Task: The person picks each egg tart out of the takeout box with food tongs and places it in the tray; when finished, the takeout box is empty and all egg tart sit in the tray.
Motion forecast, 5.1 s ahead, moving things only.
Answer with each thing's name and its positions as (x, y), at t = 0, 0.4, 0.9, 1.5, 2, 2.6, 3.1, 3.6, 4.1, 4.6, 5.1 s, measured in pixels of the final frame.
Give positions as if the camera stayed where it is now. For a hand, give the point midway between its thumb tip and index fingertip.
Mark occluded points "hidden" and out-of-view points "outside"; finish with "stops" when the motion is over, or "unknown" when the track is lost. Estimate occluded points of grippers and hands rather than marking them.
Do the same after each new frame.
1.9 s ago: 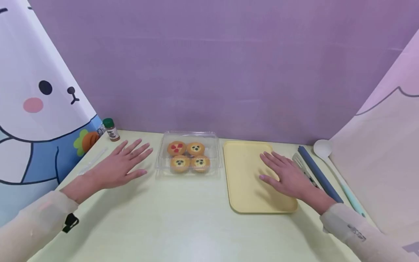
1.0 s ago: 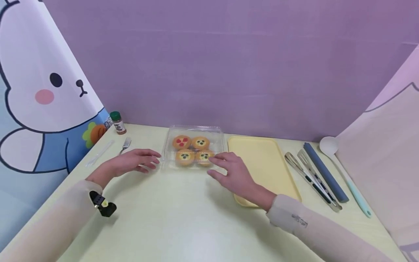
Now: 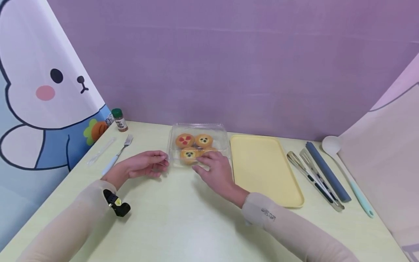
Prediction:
left hand: (165, 159) (169, 159) (173, 160) stops
right hand: (193, 164) (191, 162) (184, 161) (179, 162) (176, 161) (174, 161) (175, 160) (175, 160) (176, 158) (174, 148) (174, 147)

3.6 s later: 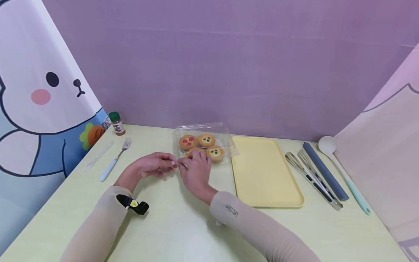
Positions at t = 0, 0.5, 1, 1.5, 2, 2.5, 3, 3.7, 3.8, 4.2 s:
right hand: (175, 162) (177, 161) (174, 150) (174, 149) (174, 139) (174, 131) (175, 126) (172, 113) (173, 111) (173, 105)

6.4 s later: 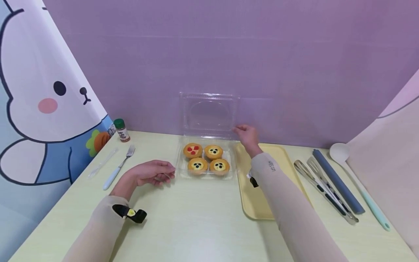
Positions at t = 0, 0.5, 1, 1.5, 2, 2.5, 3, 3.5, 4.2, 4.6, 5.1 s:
metal food tongs: (326, 189) (326, 189) (326, 189) (326, 189) (326, 189) (326, 189) (326, 189) (325, 187) (325, 187) (326, 173) (311, 161)
right hand: (233, 128) (233, 129) (233, 129) (233, 129) (245, 130) (277, 158) (316, 176) (321, 186) (323, 189) (325, 175) (308, 161)

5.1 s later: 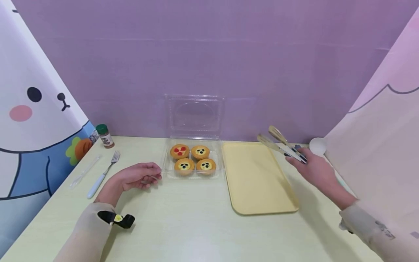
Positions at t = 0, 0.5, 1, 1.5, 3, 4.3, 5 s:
metal food tongs: (289, 149) (254, 149) (225, 149) (211, 148) (200, 149) (193, 147) (193, 146)
right hand: (291, 155) (257, 151) (228, 152) (213, 151) (201, 151) (197, 149) (196, 150)

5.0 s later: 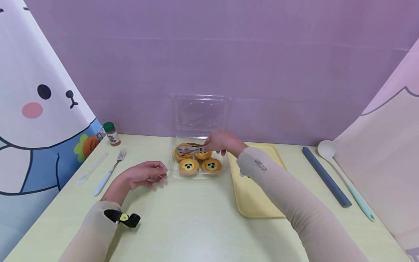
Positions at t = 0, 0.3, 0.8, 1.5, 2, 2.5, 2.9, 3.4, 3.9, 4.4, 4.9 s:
metal food tongs: (199, 148) (199, 150) (200, 149) (202, 150) (204, 146) (211, 143) (223, 142) (242, 143) (257, 147) (262, 156) (261, 161)
egg tart with red topping: (184, 152) (184, 152) (184, 152) (184, 151) (186, 146) (191, 142) (202, 138) (222, 136) (237, 139) (243, 150) (242, 156)
right hand: (202, 150) (202, 151) (203, 151) (205, 152) (208, 149) (216, 146) (227, 146) (247, 148) (263, 152) (268, 160) (267, 165)

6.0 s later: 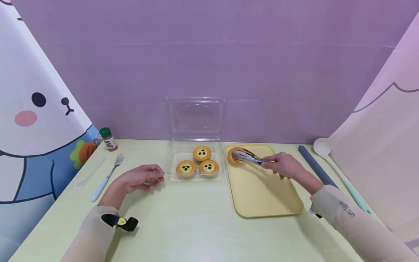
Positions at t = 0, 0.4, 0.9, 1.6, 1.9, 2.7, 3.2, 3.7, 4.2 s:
metal food tongs: (255, 159) (258, 156) (259, 154) (259, 153) (260, 153) (257, 149) (242, 148) (227, 151) (221, 149)
right hand: (262, 162) (264, 160) (265, 158) (265, 157) (265, 157) (261, 153) (246, 151) (231, 153) (224, 152)

